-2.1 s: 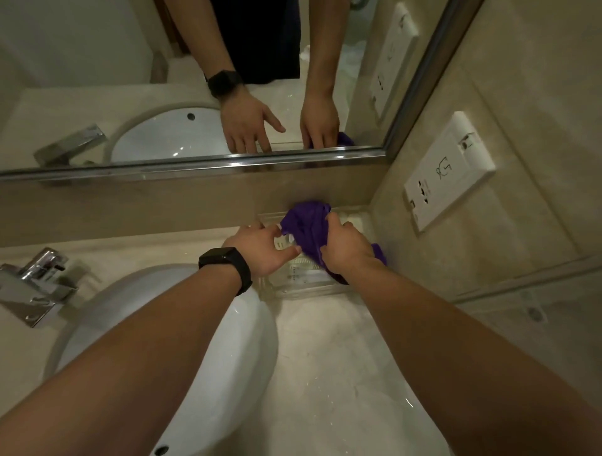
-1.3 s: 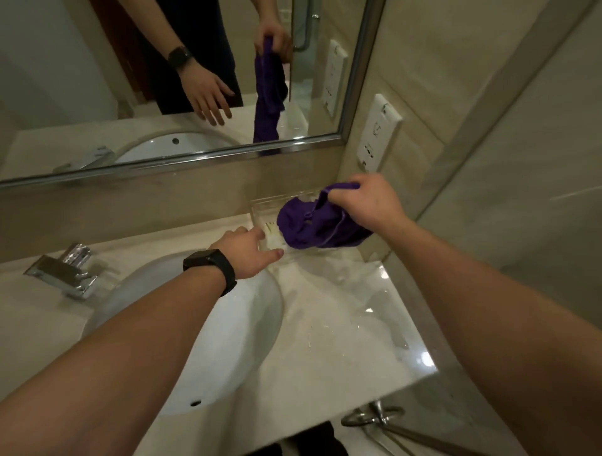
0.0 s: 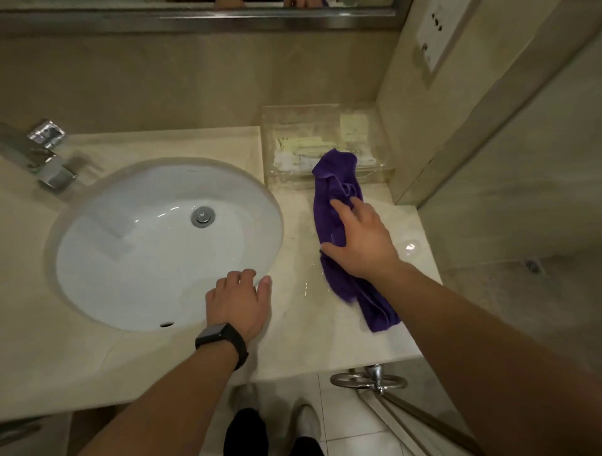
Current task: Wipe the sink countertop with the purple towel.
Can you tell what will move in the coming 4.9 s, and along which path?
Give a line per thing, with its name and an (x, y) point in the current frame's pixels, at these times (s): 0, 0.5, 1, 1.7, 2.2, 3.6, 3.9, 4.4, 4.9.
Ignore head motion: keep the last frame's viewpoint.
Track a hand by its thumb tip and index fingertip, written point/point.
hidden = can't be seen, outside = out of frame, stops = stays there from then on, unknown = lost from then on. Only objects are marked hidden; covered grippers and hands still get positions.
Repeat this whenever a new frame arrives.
purple towel: (340, 230) (336, 261) (321, 280) (322, 242) (317, 246) (335, 228) (348, 227) (359, 270) (308, 236)
right hand: (323, 243)/(336, 199) (310, 261)/(321, 219) (292, 288)/(290, 258) (343, 225)/(323, 201) (291, 244)/(281, 224) (308, 234)/(322, 202) (340, 245)/(345, 214) (340, 303)/(348, 265) (305, 258)/(306, 226)

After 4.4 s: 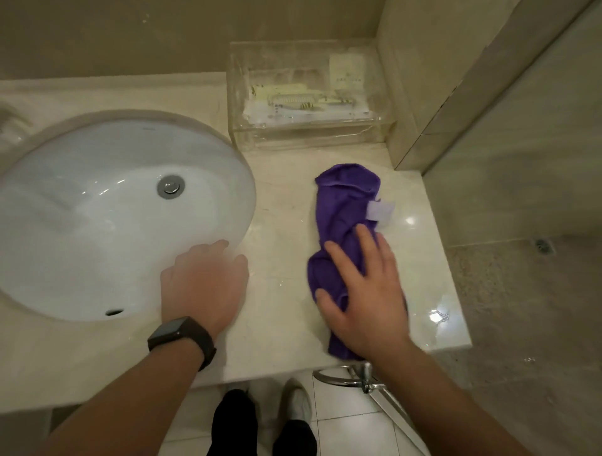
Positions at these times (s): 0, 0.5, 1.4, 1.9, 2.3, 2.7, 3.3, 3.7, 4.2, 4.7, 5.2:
purple towel: (346, 249) (284, 207) (297, 217) (255, 267) (268, 223) (342, 209) (261, 227) (272, 199) (308, 201) (291, 210) (369, 200)
left hand: (237, 260)/(225, 246) (222, 257)/(216, 246) (238, 256)/(224, 243) (198, 253)/(200, 240) (211, 255)/(208, 238) (221, 256)/(215, 239) (213, 254)/(210, 237) (219, 253)/(211, 238) (223, 255)/(213, 240) stops
right hand: (321, 290)/(333, 244) (280, 234)/(282, 195) (259, 243)/(271, 196) (230, 312)/(233, 266) (254, 230)/(259, 194) (341, 230)/(350, 199) (233, 257)/(237, 221) (278, 182)/(280, 158) (265, 204)/(286, 160) (255, 219)/(252, 190) (334, 200)/(344, 170)

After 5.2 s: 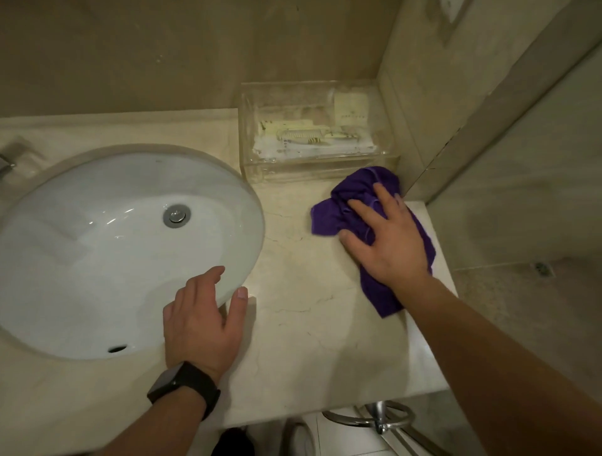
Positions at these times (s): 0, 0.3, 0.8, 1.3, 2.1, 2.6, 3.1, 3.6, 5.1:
purple towel: (376, 230) (283, 293) (317, 290) (435, 307) (298, 315) (414, 315) (292, 273) (297, 293) (300, 242)
left hand: (237, 290)/(223, 272) (231, 289)/(213, 269) (235, 296)/(216, 274) (236, 295)/(218, 272) (220, 294)/(208, 273) (226, 296)/(213, 274) (229, 294)/(216, 273) (231, 294)/(217, 273) (235, 289)/(214, 270)
right hand: (342, 231)/(350, 201) (245, 313)/(246, 277) (292, 296)/(291, 268) (414, 308)/(415, 279) (271, 317)/(274, 285) (379, 312)/(386, 283) (260, 273)/(263, 245) (266, 299)/(267, 269) (269, 238)/(272, 211)

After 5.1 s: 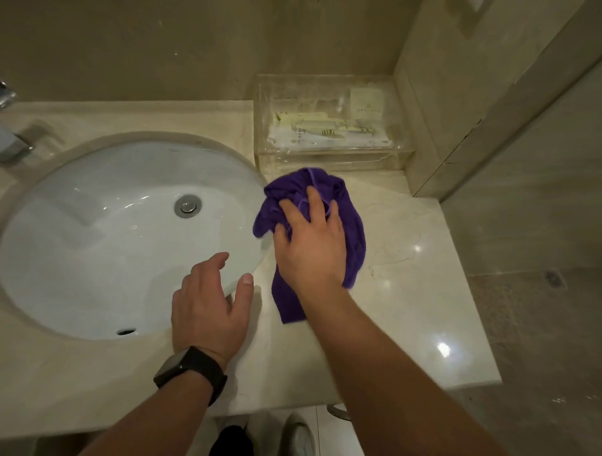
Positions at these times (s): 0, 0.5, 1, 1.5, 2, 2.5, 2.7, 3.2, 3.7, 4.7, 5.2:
purple towel: (312, 233) (331, 256) (383, 290) (380, 215) (393, 338) (322, 219) (333, 265) (299, 241) (402, 233) (234, 340) (379, 322)
left hand: (246, 276)/(225, 258) (253, 283)/(239, 264) (258, 284)/(239, 264) (259, 284)/(239, 264) (259, 283)/(240, 263) (258, 283)/(246, 257) (260, 283)/(247, 258) (246, 279)/(235, 263) (249, 282)/(236, 263) (187, 314)/(195, 282) (331, 313)/(321, 280)
right hand: (281, 227)/(286, 202) (303, 250)/(309, 225) (352, 282)/(357, 255) (355, 207)/(361, 185) (357, 351)/(362, 313) (295, 211)/(297, 187) (303, 261)/(304, 231) (268, 237)/(269, 212) (378, 226)/(377, 201) (169, 374)/(184, 310) (353, 329)/(350, 295)

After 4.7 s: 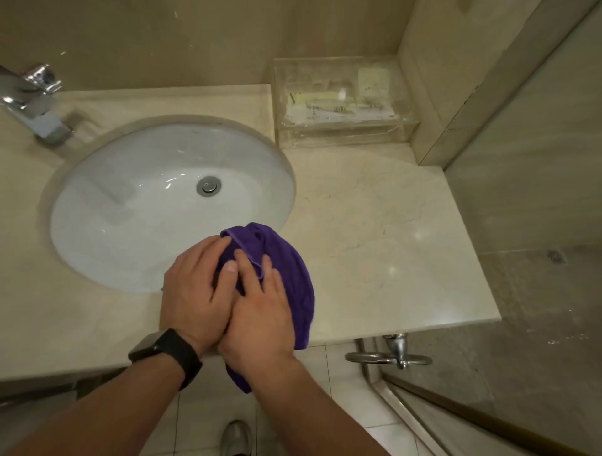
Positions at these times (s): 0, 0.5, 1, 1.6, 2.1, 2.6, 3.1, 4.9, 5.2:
purple towel: (265, 290) (392, 271) (367, 282) (405, 263) (273, 292) (163, 312) (56, 316) outside outside
left hand: (229, 261)/(230, 240) (351, 257)/(339, 236) (246, 278)/(245, 268) (197, 273)/(205, 289) (194, 261)/(201, 295) (95, 305)/(115, 282) outside/(9, 301) outside outside
right hand: (213, 317)/(222, 265) (370, 277)/(365, 251) (335, 284)/(341, 258) (383, 258)/(390, 237) (238, 297)/(246, 268) (110, 350)/(112, 308) (17, 369)/(10, 331) outside outside

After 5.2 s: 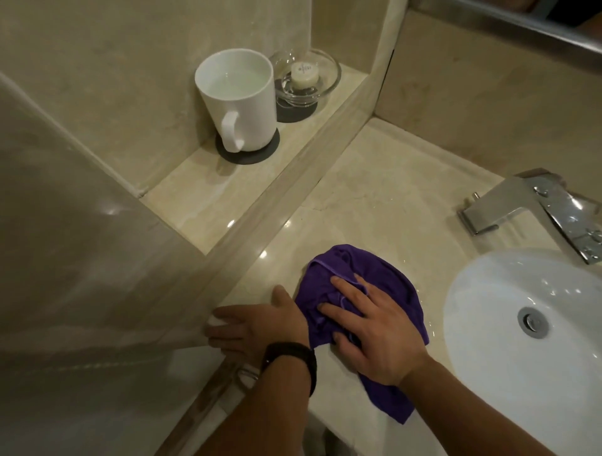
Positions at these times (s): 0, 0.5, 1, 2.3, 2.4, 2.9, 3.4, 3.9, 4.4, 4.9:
purple towel: (362, 312) (371, 300) (367, 301) (383, 171) (382, 171) (376, 196) (377, 196) (384, 165) (382, 173) (303, 301)
left hand: (276, 289)/(213, 315) (320, 240)/(298, 201) (278, 221)/(233, 172) (276, 217)/(230, 178) (275, 218)/(229, 180) (275, 230)/(237, 186) (329, 168)/(345, 111) (322, 196)/(318, 155) (337, 185)/(328, 149) (340, 167)/(339, 135)
right hand: (333, 335)/(324, 308) (342, 317)/(331, 291) (342, 316)/(331, 288) (355, 172)/(359, 138) (354, 172)/(359, 139) (348, 198)/(353, 164) (349, 196)/(353, 162) (358, 165)/(362, 135) (358, 178)/(362, 146) (274, 316)/(276, 277)

